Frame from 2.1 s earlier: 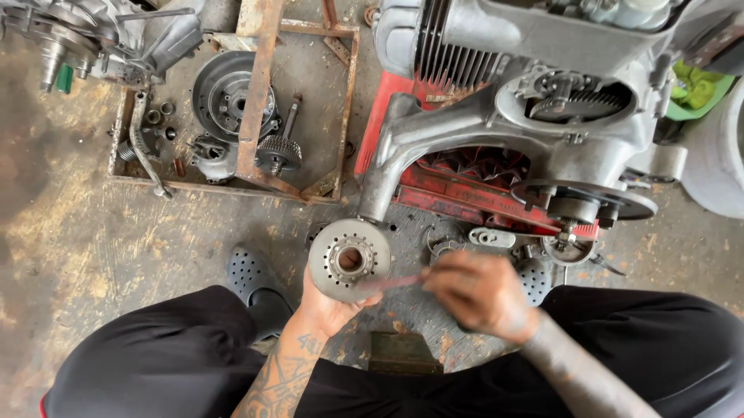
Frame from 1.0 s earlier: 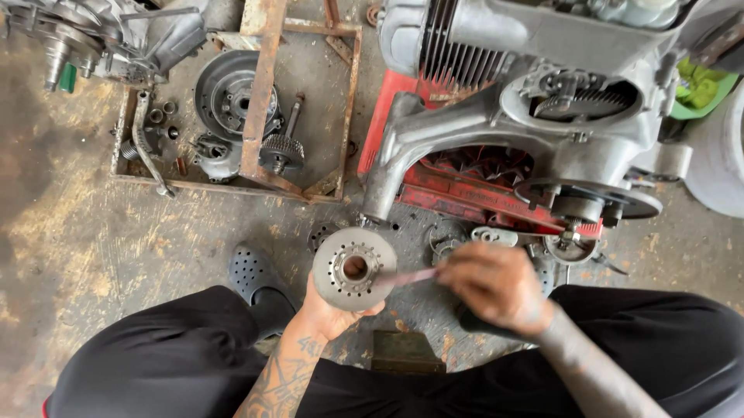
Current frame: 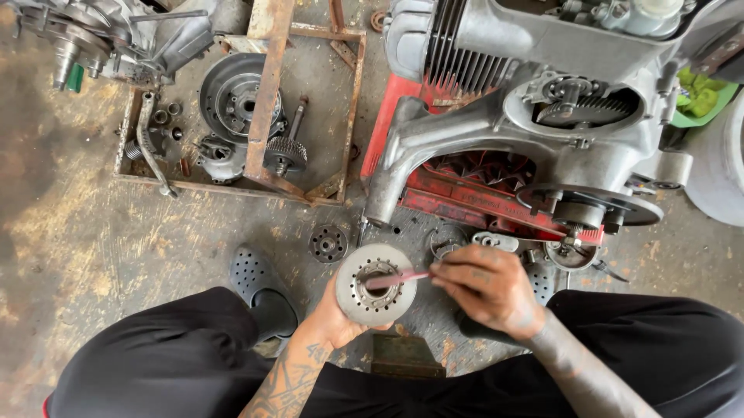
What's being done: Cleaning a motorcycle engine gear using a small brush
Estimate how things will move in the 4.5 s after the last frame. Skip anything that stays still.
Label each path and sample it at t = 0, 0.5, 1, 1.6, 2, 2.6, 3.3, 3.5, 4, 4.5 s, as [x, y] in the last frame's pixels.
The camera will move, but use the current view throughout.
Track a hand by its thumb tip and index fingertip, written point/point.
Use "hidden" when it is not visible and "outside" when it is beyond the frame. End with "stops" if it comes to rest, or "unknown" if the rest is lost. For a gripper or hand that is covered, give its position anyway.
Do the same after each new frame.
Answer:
metal clutch gear with round plate: [375, 284] [383, 288] [391, 287] [381, 285] [382, 280] [387, 283] [351, 271] [350, 268] [361, 281] [373, 290]
small red-handled brush: [413, 276] [416, 269] [400, 289] [427, 251] [399, 291] [405, 294] [407, 295] [424, 260] [439, 265] [427, 274]
left hand: [361, 264]/[391, 261] [366, 265]/[396, 265] [391, 259]/[415, 263] [371, 231]/[401, 250] [376, 297]/[380, 258] [353, 260]/[380, 260] [321, 241]/[366, 253] [317, 244]/[360, 257] [364, 271]/[375, 274] [346, 249]/[392, 279]
right hand: [435, 282]/[435, 268] [438, 275]/[437, 264] [421, 290]/[420, 288] [447, 262]/[447, 256] [420, 300]/[414, 289] [423, 295]/[425, 292] [425, 300]/[424, 296] [445, 270]/[447, 261] [456, 267]/[458, 264] [444, 278]/[447, 276]

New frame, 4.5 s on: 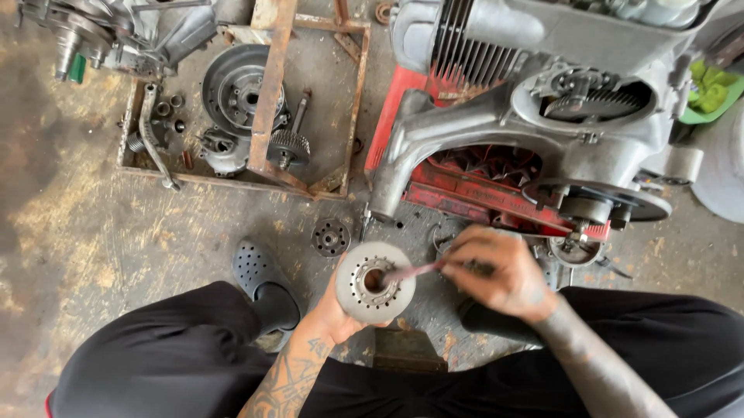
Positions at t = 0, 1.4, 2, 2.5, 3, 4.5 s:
metal clutch gear with round plate: [374, 282] [386, 294] [383, 285] [360, 265] [355, 265] [373, 271]
small red-handled brush: [430, 267] [415, 255] [404, 284] [408, 280] [425, 261] [430, 220]
left hand: [347, 240]/[393, 271] [362, 263]/[397, 267] [391, 286]/[398, 261] [356, 240]/[380, 255] [329, 244]/[385, 258] [353, 240]/[387, 255]
right hand: [446, 271]/[449, 269] [434, 263]/[435, 259] [427, 285]/[423, 287] [434, 285]/[431, 284] [445, 269]/[447, 267] [429, 257]/[427, 236]

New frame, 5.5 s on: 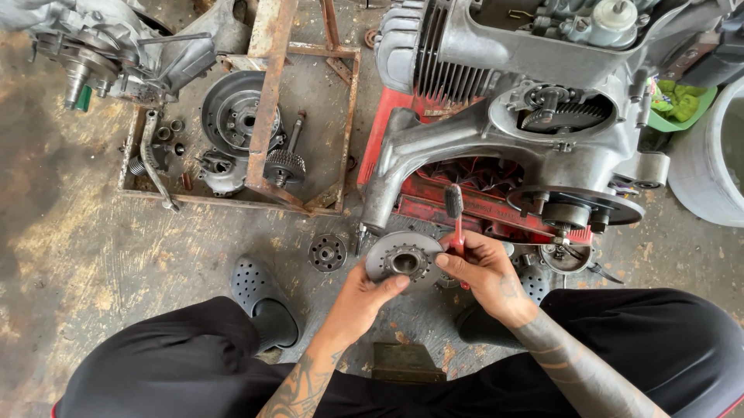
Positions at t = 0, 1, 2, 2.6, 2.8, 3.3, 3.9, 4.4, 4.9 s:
metal clutch gear with round plate: [405, 262] [392, 275] [394, 284] [394, 287] [393, 285] [390, 290] [403, 270] [374, 261] [385, 273]
small red-handled brush: [458, 232] [438, 269] [441, 269] [437, 292] [445, 263] [452, 236] [453, 245] [434, 243] [417, 265]
left hand: [404, 281]/[406, 256] [372, 270]/[394, 262] [363, 278]/[389, 261] [366, 299]/[384, 267] [368, 297]/[383, 264] [371, 295]/[384, 272] [369, 273]/[378, 242] [367, 285]/[365, 250] [386, 297]/[392, 254]
right hand: [441, 262]/[438, 253] [446, 254]/[450, 251] [448, 260]/[453, 255] [436, 283]/[446, 283] [448, 254]/[455, 259] [460, 231]/[462, 233] [437, 271]/[438, 278] [450, 265]/[429, 246] [432, 282]/[432, 272]

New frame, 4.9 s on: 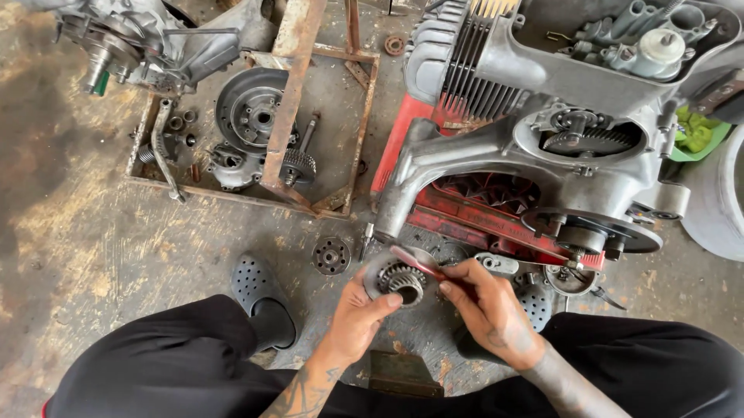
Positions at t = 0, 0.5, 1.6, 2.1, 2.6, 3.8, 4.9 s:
metal clutch gear with round plate: [399, 276] [389, 274] [410, 308] [409, 317] [406, 296] [390, 279] [365, 266]
small red-handled brush: [430, 271] [441, 266] [431, 281] [417, 303] [423, 284] [434, 247] [438, 256]
left hand: [399, 301]/[406, 258] [388, 294]/[394, 247] [417, 330]/[411, 305] [417, 339]/[412, 321] [412, 318]/[410, 293] [385, 288]/[377, 261] [356, 272]/[351, 252]
right hand: [444, 289]/[445, 279] [461, 279]/[461, 272] [449, 273]/[446, 264] [428, 298]/[426, 292] [443, 277]/[441, 267] [455, 251]/[458, 235] [460, 250]/[464, 243]

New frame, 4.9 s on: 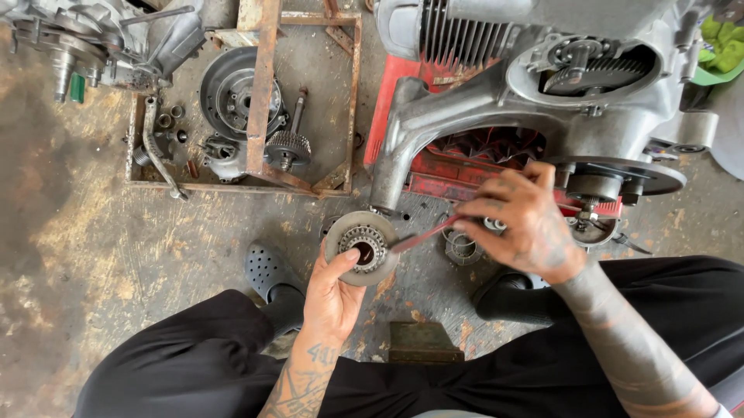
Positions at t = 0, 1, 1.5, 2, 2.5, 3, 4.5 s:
metal clutch gear with round plate: [362, 248] [367, 249] [371, 243] [375, 242] [375, 243] [371, 241] [378, 258]
small red-handled brush: [432, 232] [416, 247] [415, 240] [412, 248] [412, 254] [412, 251] [447, 233]
left hand: [352, 256]/[345, 236] [347, 246]/[344, 220] [346, 245]/[348, 232] [354, 248]/[345, 237] [363, 249]/[342, 235] [362, 250]/[336, 235] [370, 271]/[366, 222]
right hand: [456, 224]/[459, 216] [431, 238]/[439, 226] [434, 233]/[440, 221] [433, 239]/[435, 226] [430, 245]/[431, 235] [427, 242]/[429, 231] [466, 228]/[471, 214]

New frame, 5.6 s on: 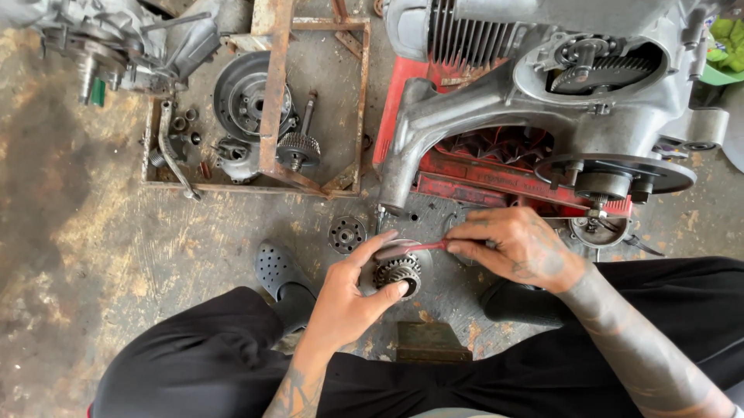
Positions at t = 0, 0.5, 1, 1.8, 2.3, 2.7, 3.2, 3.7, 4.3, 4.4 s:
metal clutch gear with round plate: [396, 269] [405, 289] [408, 288] [388, 258] [379, 251] [371, 241] [370, 241] [362, 244] [362, 238] [360, 237]
small red-handled brush: [428, 246] [430, 274] [435, 262] [440, 252] [433, 236] [420, 236] [412, 249] [409, 251] [415, 246] [410, 250]
left hand: [399, 294]/[398, 235] [408, 312]/[413, 261] [408, 309]/[411, 257] [390, 288]/[367, 243] [371, 278]/[353, 239] [369, 264]/[338, 211] [361, 258]/[341, 221] [352, 262]/[337, 224] [342, 246]/[352, 227] [340, 245]/[347, 223]
right hand: [455, 250]/[449, 239] [455, 270]/[452, 261] [459, 259]/[459, 246] [470, 256]/[465, 249] [460, 245]/[457, 237] [445, 249]/[450, 251] [437, 271]/[440, 280] [432, 270]/[432, 285] [433, 267]/[440, 266] [423, 273]/[423, 284]

